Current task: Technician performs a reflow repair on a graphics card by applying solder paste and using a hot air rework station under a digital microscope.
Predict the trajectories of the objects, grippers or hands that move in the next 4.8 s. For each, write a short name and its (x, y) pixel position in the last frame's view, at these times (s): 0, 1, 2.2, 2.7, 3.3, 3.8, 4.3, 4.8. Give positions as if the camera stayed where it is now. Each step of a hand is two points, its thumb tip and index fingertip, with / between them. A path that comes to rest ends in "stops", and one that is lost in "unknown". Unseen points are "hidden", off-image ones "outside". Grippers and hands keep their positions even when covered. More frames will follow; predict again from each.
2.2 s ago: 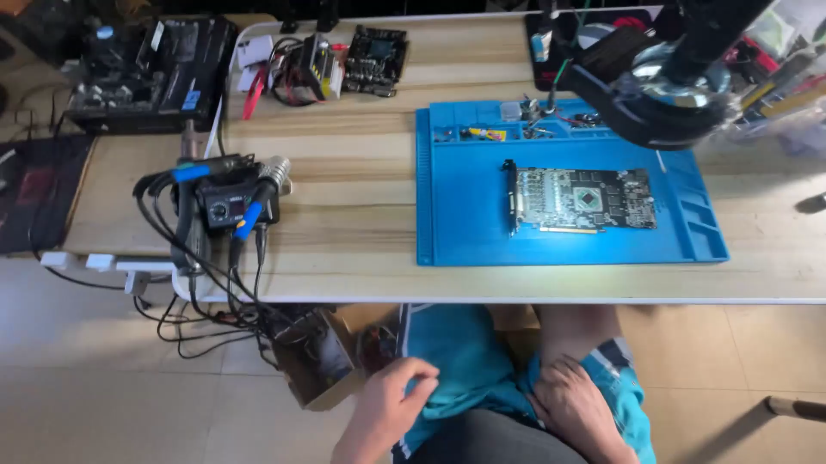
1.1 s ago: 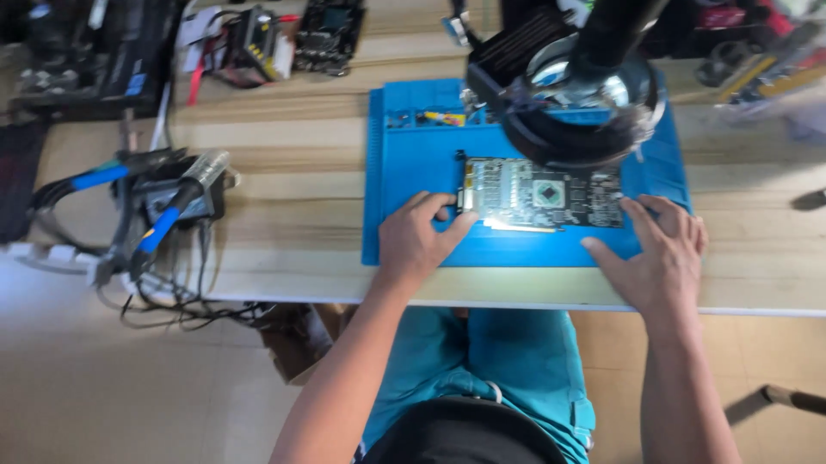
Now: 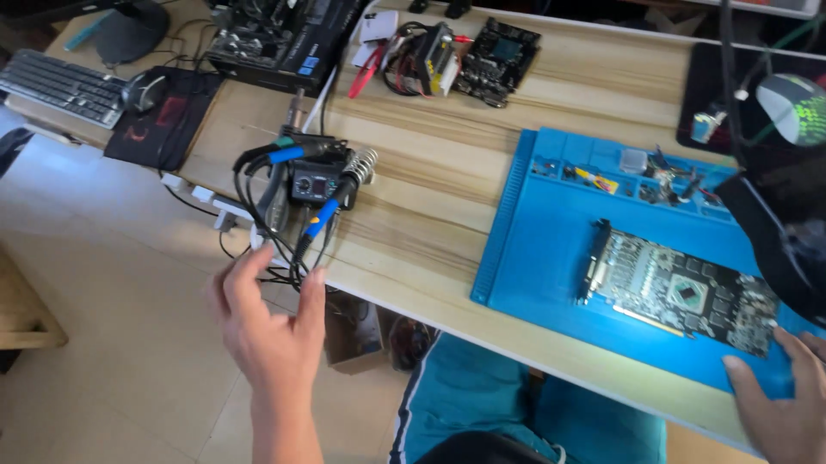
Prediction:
blue-handled soldering iron with orange dial: (328, 209) (318, 219) (294, 236) (292, 258) (295, 250) (293, 243) (322, 223) (336, 205)
left hand: (315, 269)/(266, 253) (301, 250)/(284, 244) (264, 274)/(243, 268) (250, 303)/(234, 296) (260, 291)/(237, 288) (264, 279)/(241, 279) (306, 257)/(286, 257) (323, 234)/(308, 230)

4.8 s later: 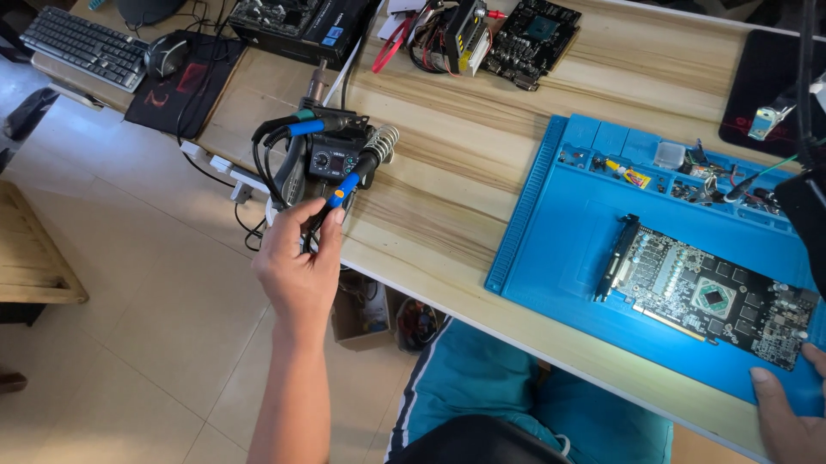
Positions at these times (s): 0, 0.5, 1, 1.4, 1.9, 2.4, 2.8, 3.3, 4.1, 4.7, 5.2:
left hand: (335, 211)/(320, 206) (333, 118)/(347, 127) (332, 143)/(353, 120) (335, 150)/(371, 122) (341, 149)/(371, 128) (350, 121)/(386, 89) (376, 242)/(400, 231) (410, 216)/(361, 184) (389, 200)/(355, 169) (388, 202)/(348, 170) (391, 197)/(348, 160)
right hand: (753, 367)/(808, 344) (752, 367)/(804, 345) (748, 371)/(798, 346) (742, 368)/(799, 350) (743, 364)/(801, 359) (747, 363)/(804, 350) (751, 369)/(802, 345) stops

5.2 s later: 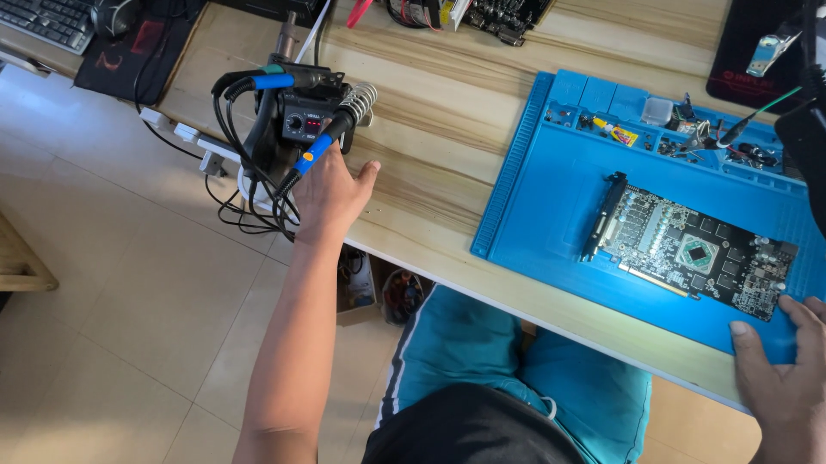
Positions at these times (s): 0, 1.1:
left hand: (374, 162)/(326, 122) (505, 292)/(511, 279)

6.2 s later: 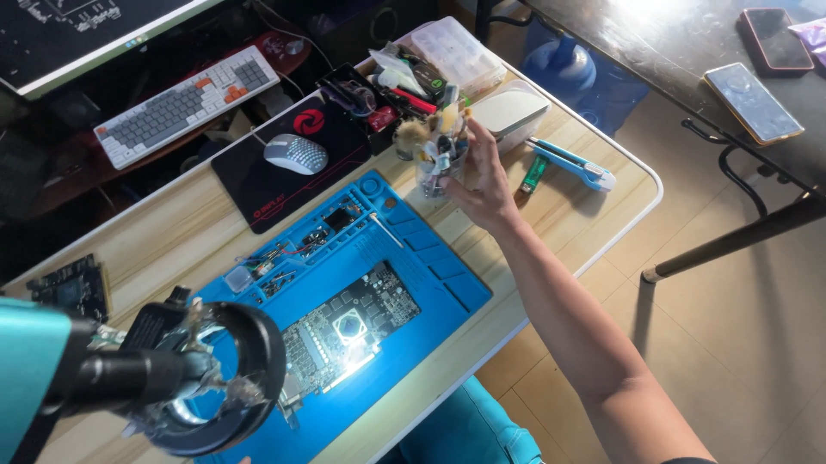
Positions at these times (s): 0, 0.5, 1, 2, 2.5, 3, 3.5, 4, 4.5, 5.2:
solder paste syringe: hidden hidden hidden hidden hidden hidden hidden hidden (517, 164) (512, 214)
clear plastic cup of brushes and tools: (439, 168) (434, 174) (425, 189) (425, 189) (425, 189) (425, 189) (447, 190) (461, 193) (455, 196) (456, 189)
right hand: (434, 182)/(466, 117) (457, 147)/(467, 147) (478, 180)/(475, 180) (433, 184)/(437, 186) (476, 169)/(501, 169) (454, 182)/(453, 183) (471, 186)/(482, 184) (492, 171)/(489, 167) (599, 147)/(572, 133) (557, 213)/(550, 205)

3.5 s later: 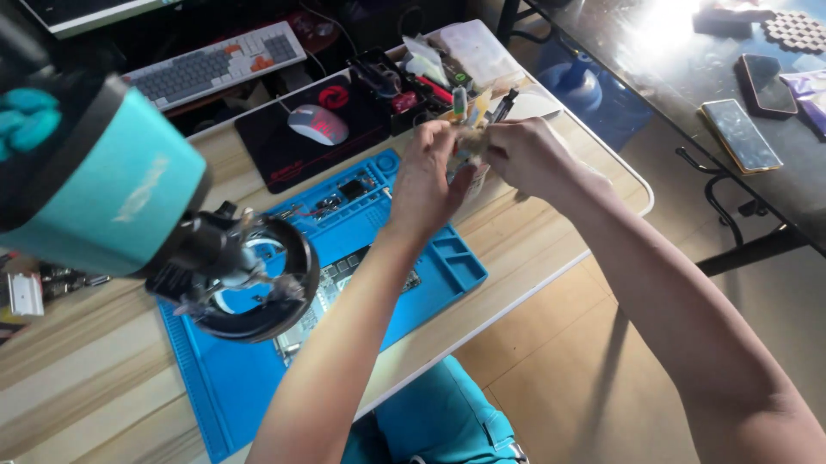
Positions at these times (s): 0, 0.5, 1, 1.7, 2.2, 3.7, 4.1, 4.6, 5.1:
solder paste syringe: hidden hidden (534, 143) (515, 205) (495, 221) stops
clear plastic cup of brushes and tools: (465, 165) (475, 173) (468, 175) (470, 170) (439, 165) (452, 153) (454, 152) stops
black marker pen: (502, 108) (502, 108) hidden hidden hidden (456, 104) (458, 111) (449, 125) (465, 123)
left hand: (472, 167)/(463, 134) (475, 162)/(461, 160) (469, 164)/(464, 142) (481, 189)/(461, 150) (439, 167)/(408, 162) (467, 148)/(438, 150) (464, 158)/(435, 128) (466, 158)/(437, 124) (457, 160)/(445, 131)
right hand: (486, 166)/(496, 164) (507, 152)/(505, 148) (607, 136)/(586, 121) (557, 209)/(551, 199) (533, 191)/(528, 186) (459, 97)/(463, 79) (466, 100)/(462, 89) (451, 104)/(459, 104) (538, 207)/(536, 197)

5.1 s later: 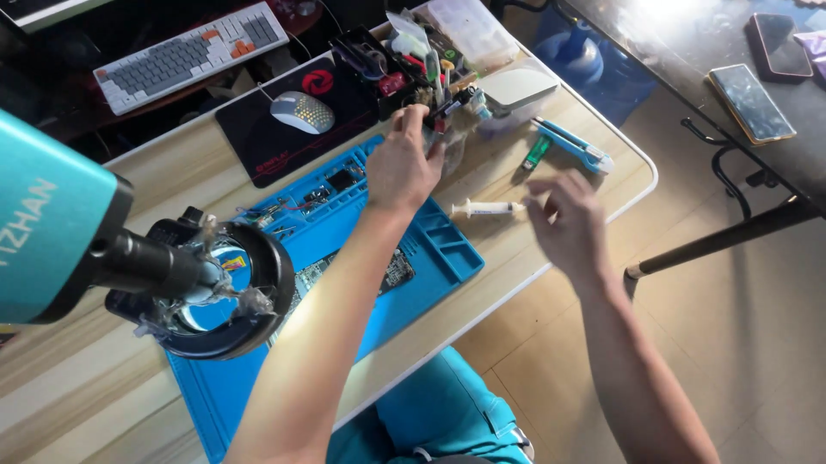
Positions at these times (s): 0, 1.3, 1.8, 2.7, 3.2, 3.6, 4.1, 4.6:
solder paste syringe: (489, 209) (502, 209) (504, 207) (505, 200) (501, 201) (401, 299) (340, 361) (347, 352)
left hand: (443, 147)/(429, 116) (292, 417)/(247, 392) (282, 413)/(245, 395) (298, 376)/(254, 303) (301, 373)/(259, 304) (305, 374)/(261, 313) (295, 376)/(250, 312) (334, 392)/(324, 359)
right hand: (530, 194)/(527, 184) (478, 229)/(486, 214) (482, 237)/(495, 224) (487, 232)/(493, 218) (484, 236)/(489, 221) (423, 339)/(414, 309) (365, 397)/(353, 378) (369, 388)/(356, 372)

